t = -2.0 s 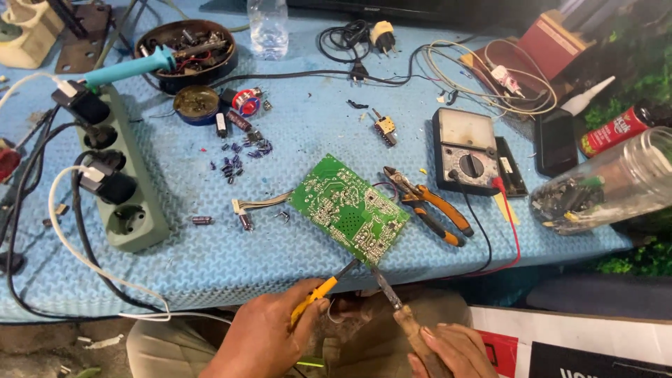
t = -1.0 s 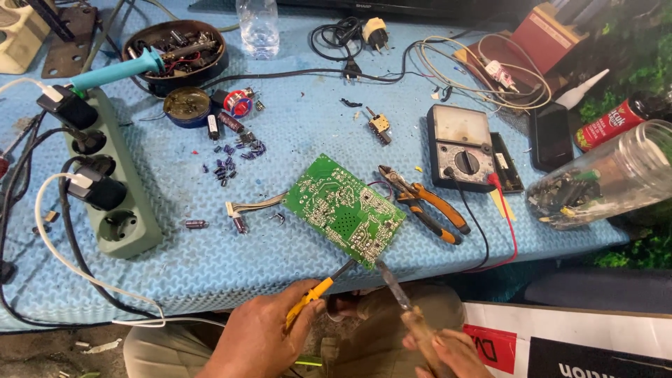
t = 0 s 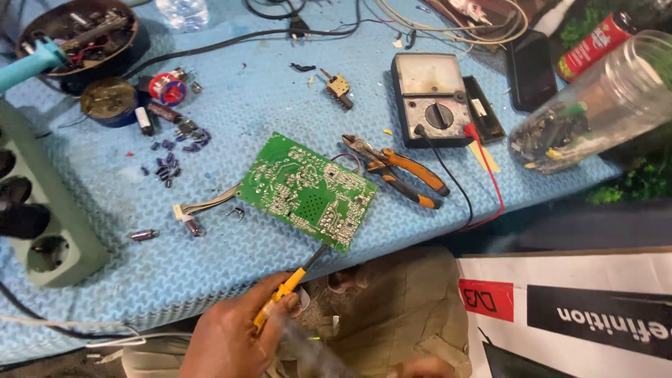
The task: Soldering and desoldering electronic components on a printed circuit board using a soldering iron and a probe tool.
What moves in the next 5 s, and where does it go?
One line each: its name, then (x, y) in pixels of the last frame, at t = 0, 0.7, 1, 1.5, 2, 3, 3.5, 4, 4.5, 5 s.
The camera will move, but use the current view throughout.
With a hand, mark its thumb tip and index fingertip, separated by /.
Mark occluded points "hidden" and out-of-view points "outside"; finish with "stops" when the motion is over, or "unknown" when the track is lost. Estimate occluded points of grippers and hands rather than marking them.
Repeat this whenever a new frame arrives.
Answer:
wooden-handled soldering iron: (326, 362) (373, 303) (367, 302) (368, 301) (367, 300) (366, 302) (365, 301) (367, 301) stops
right hand: (407, 374)/(392, 373) (378, 336)/(387, 312) (374, 335)/(381, 313) (375, 335)/(383, 308) (373, 334)/(383, 307) (371, 333)/(382, 310) (366, 340)/(379, 308) (371, 338)/(385, 308) stops

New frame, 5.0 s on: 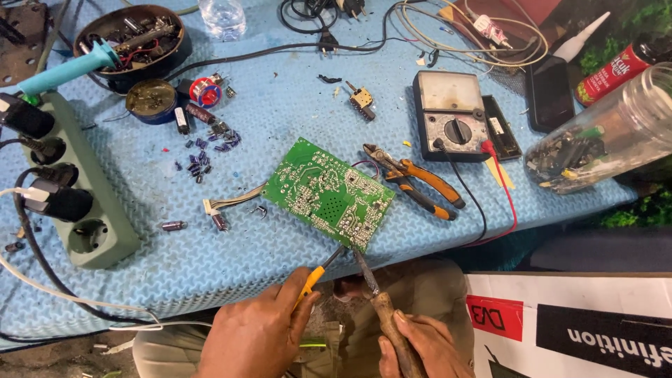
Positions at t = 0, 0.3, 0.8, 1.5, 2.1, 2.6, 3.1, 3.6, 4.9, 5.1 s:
yellow-handled screwdriver probe: (312, 279) (313, 277) (313, 276) (316, 274) (322, 271) (312, 271) (302, 275) (299, 269) stops
wooden-handled soldering iron: (382, 303) (381, 303) (381, 304) (379, 303) (393, 309) (393, 305) (371, 234) (364, 230) (363, 231) (364, 236)
left hand: (314, 302)/(303, 269) (314, 302)/(302, 268) (315, 304)/(301, 266) (312, 297)/(301, 265) (294, 300)/(305, 266) (310, 294)/(300, 264) (309, 296)/(294, 263) (304, 294)/(289, 261) (300, 290)/(294, 260) (301, 289)/(294, 260)
right hand: (385, 340)/(401, 311) (385, 338)/(401, 311) (383, 339)/(398, 311) (380, 340)/(396, 308) (390, 347)/(408, 320) (394, 340)/(410, 315) (348, 272)/(366, 257) (346, 262)/(361, 250) (347, 263)/(360, 254) (350, 269)/(364, 259)

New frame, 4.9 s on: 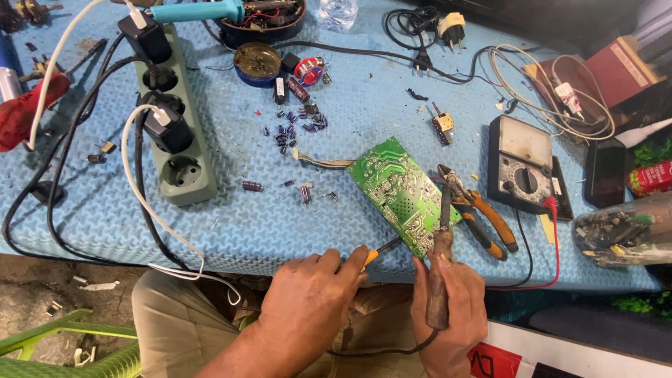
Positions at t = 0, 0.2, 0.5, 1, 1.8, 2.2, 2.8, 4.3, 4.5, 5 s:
yellow-handled screwdriver probe: (368, 259) (368, 260) (372, 258) (372, 261) (369, 261) (368, 260) (368, 261) (369, 261) (369, 260) (381, 248)
wooden-handled soldering iron: (443, 243) (442, 247) (455, 293) (439, 293) (438, 294) (439, 292) (438, 297) (443, 303) (447, 304) (463, 302)
left hand: (361, 280)/(363, 250) (362, 279)/(363, 250) (366, 278)/(365, 249) (369, 278)/(367, 248) (366, 278)/(364, 250) (366, 278)/(362, 249) (365, 280)/(363, 249) (366, 279)/(363, 251) (368, 278)/(365, 251) (380, 261)/(357, 254)
right hand: (415, 268)/(439, 262) (415, 274)/(441, 268) (454, 332)/(472, 302) (444, 324)/(453, 300) (445, 325)/(451, 303) (447, 328)/(453, 306) (439, 330)/(451, 315) (443, 338)/(454, 322) (448, 341)/(457, 322) (465, 338)/(471, 317)

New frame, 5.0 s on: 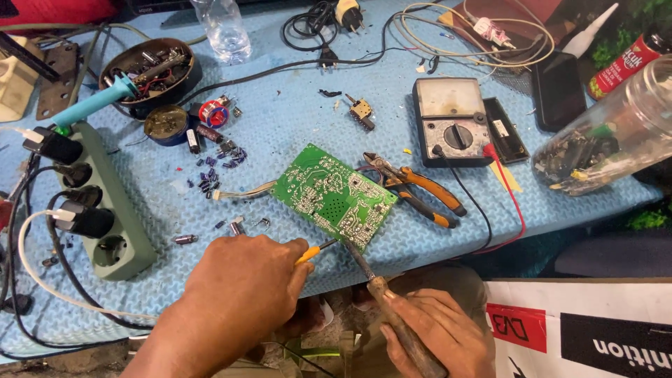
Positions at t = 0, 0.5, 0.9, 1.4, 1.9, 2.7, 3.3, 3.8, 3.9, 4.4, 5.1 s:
yellow-handled screwdriver probe: (307, 255) (303, 259) (292, 259) (236, 242) (275, 278) (308, 284) (306, 288) (300, 289) (299, 287) (303, 271) (309, 266)
wooden-handled soldering iron: (378, 288) (389, 289) (385, 290) (382, 295) (408, 283) (396, 284) (381, 235) (378, 217) (379, 208) (384, 196) (379, 209)
small dark component with metal leads: hidden hidden (322, 247) (283, 221) stops
left hand: (305, 269)/(286, 268) (302, 275)/(284, 270) (289, 278)/(272, 275) (244, 257)/(233, 239) (277, 292)/(273, 268) (314, 294)/(308, 269) (314, 298)/(305, 280) (310, 299)/(300, 277) (308, 298)/(299, 276) (309, 288)/(300, 265) (313, 283)/(302, 268)
right hand: (385, 324)/(389, 300) (395, 328)/(403, 303) (390, 327)/(397, 306) (387, 332)/(396, 309) (411, 320)/(421, 298) (401, 320)/(410, 295) (365, 276)/(379, 256) (361, 255)/(378, 241) (363, 249)/(381, 232) (371, 237)/(386, 216) (364, 249)/(378, 230)

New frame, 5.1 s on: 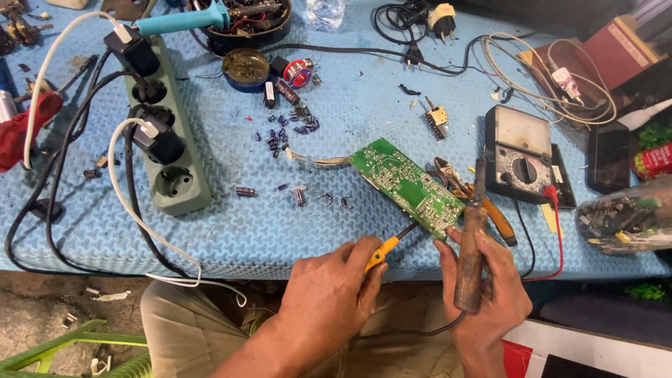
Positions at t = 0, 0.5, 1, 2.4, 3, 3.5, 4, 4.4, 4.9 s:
wooden-handled soldering iron: (475, 217) (454, 245) (458, 294) (448, 287) (443, 287) (440, 288) (436, 289) (442, 288) (444, 285)
left hand: (381, 271)/(372, 253) (374, 278)/(368, 247) stops
right hand: (440, 251)/(476, 238) (425, 276)/(456, 268) (464, 326)/(477, 305) (448, 320)/(463, 302) (439, 320)/(454, 301) (435, 321)/(450, 303) (429, 321)/(442, 303) (436, 321)/(451, 302) (440, 318)/(455, 301)

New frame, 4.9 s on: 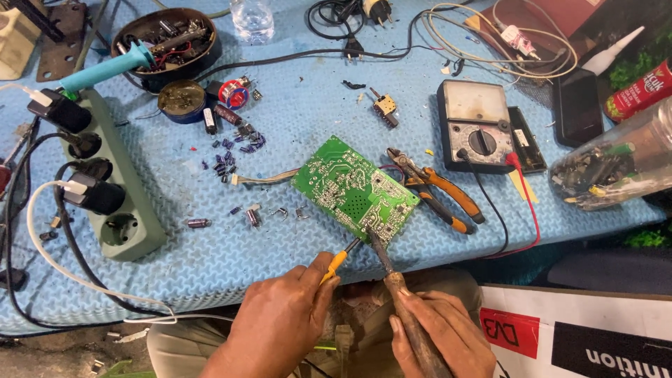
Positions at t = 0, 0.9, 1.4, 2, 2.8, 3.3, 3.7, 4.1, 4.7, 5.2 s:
yellow-handled screwdriver probe: (334, 265) (338, 263) (337, 264) (337, 265) (338, 269) (334, 276) (327, 281) (327, 280) (322, 280) (322, 279)
wooden-handled soldering iron: (395, 282) (395, 282) (419, 289) (410, 289) (399, 294) stops
left hand: (333, 287)/(327, 255) (330, 289)/(326, 255) (336, 287)/(327, 252) (335, 291)/(327, 254) (340, 290)/(329, 258) (339, 291)/(332, 261) (331, 295)/(331, 265) (335, 295)/(326, 273) (329, 296)/(317, 277) (330, 295)/(317, 278)
right hand: (395, 318)/(406, 298) (397, 319)/(405, 298) (426, 327)/(437, 299) (418, 321)/(423, 298) (398, 326)/(410, 303) (389, 331)/(402, 305) (395, 329)/(407, 305) stops

